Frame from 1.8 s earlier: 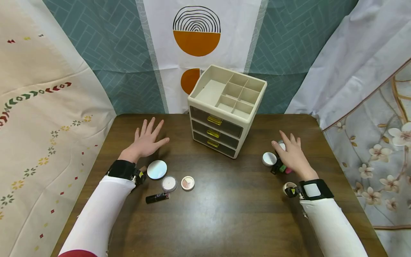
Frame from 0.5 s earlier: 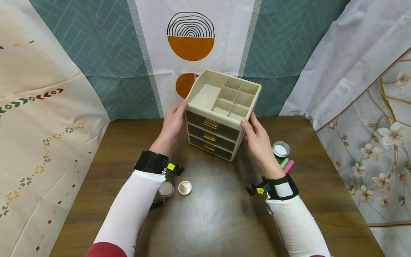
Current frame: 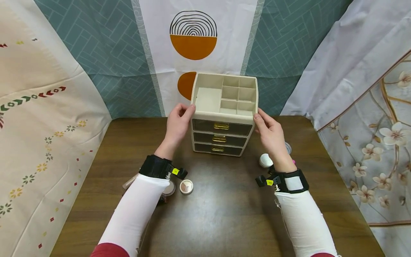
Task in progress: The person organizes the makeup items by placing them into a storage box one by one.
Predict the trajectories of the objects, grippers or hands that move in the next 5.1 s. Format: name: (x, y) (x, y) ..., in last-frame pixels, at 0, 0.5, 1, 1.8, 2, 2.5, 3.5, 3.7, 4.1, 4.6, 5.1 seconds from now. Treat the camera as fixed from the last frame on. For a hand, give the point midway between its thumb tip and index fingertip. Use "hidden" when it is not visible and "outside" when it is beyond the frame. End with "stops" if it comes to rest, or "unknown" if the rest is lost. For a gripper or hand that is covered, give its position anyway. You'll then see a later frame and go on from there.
clear drawer with gold handle: (222, 127) (222, 127) (222, 127) (232, 142) stops
round tricolor concealer pot: (289, 190) (289, 190) (289, 190) (289, 190) (289, 190) (289, 190) (289, 189) (289, 189) (289, 189) (289, 159) (273, 133)
right hand: (255, 111) (262, 117) (228, 131) (231, 151) (231, 153) (232, 159) (282, 190) (282, 189) (283, 189) (282, 160) (265, 134)

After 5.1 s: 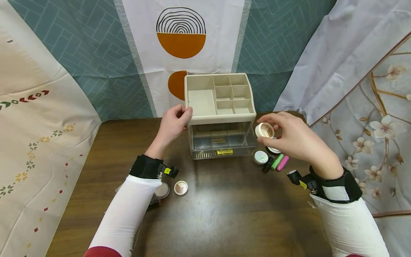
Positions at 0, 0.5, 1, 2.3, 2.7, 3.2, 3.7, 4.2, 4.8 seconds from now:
round tricolor concealer pot: (265, 131) (242, 132) (236, 139) (237, 140) stops
right hand: (257, 132) (236, 134) (234, 139) (236, 141) (233, 138) (243, 133) (261, 132) (260, 152) (255, 161)

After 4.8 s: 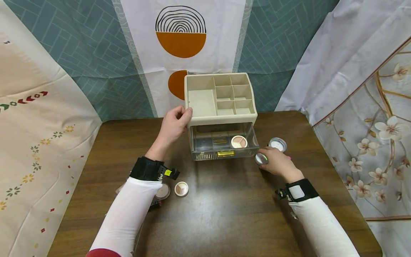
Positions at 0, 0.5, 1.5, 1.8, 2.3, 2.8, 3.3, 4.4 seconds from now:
small white-lidded round jar: (261, 158) (260, 159) (274, 139) (272, 130) (246, 130) (222, 140) (226, 142) (226, 144)
right hand: (257, 159) (256, 159) (268, 136) (266, 126) (239, 128) (215, 142) (219, 144) (247, 110)

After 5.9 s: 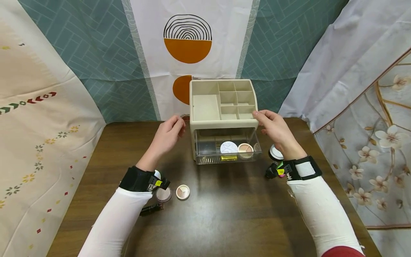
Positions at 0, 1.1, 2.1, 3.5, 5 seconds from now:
round tricolor concealer pot: (183, 192) (183, 191) (185, 187) (210, 151) (208, 152)
left hand: (181, 124) (187, 193) (186, 190) (212, 150) (174, 186)

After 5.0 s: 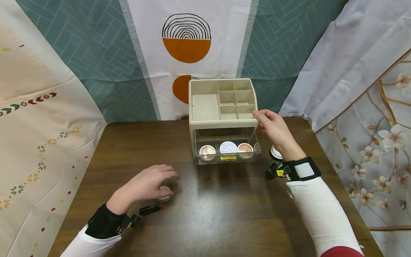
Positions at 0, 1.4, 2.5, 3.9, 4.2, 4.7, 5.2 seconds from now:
round pink powder jar: (164, 193) (166, 193) (196, 178) hidden hidden hidden (236, 135)
left hand: (173, 186) (166, 196) (199, 180) (241, 139) (242, 141) (246, 142) (237, 172)

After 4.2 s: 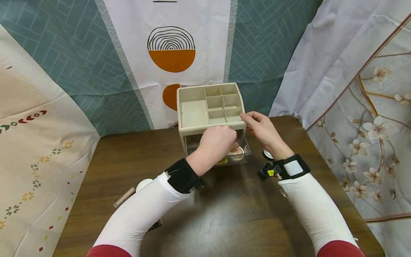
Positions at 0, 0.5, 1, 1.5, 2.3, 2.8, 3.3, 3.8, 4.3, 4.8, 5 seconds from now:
clear drawer with gold handle: (217, 151) (217, 151) (217, 151) (217, 148) (214, 137) stops
clear drawer with gold handle: hidden hidden hidden hidden (215, 148) (215, 148) (215, 149) (215, 150) (215, 152) (217, 162) (218, 165)
left hand: (233, 144) (234, 145) (229, 175) (220, 162) (215, 140) (214, 144) (214, 153) (213, 152) (214, 156) (218, 175) (219, 180)

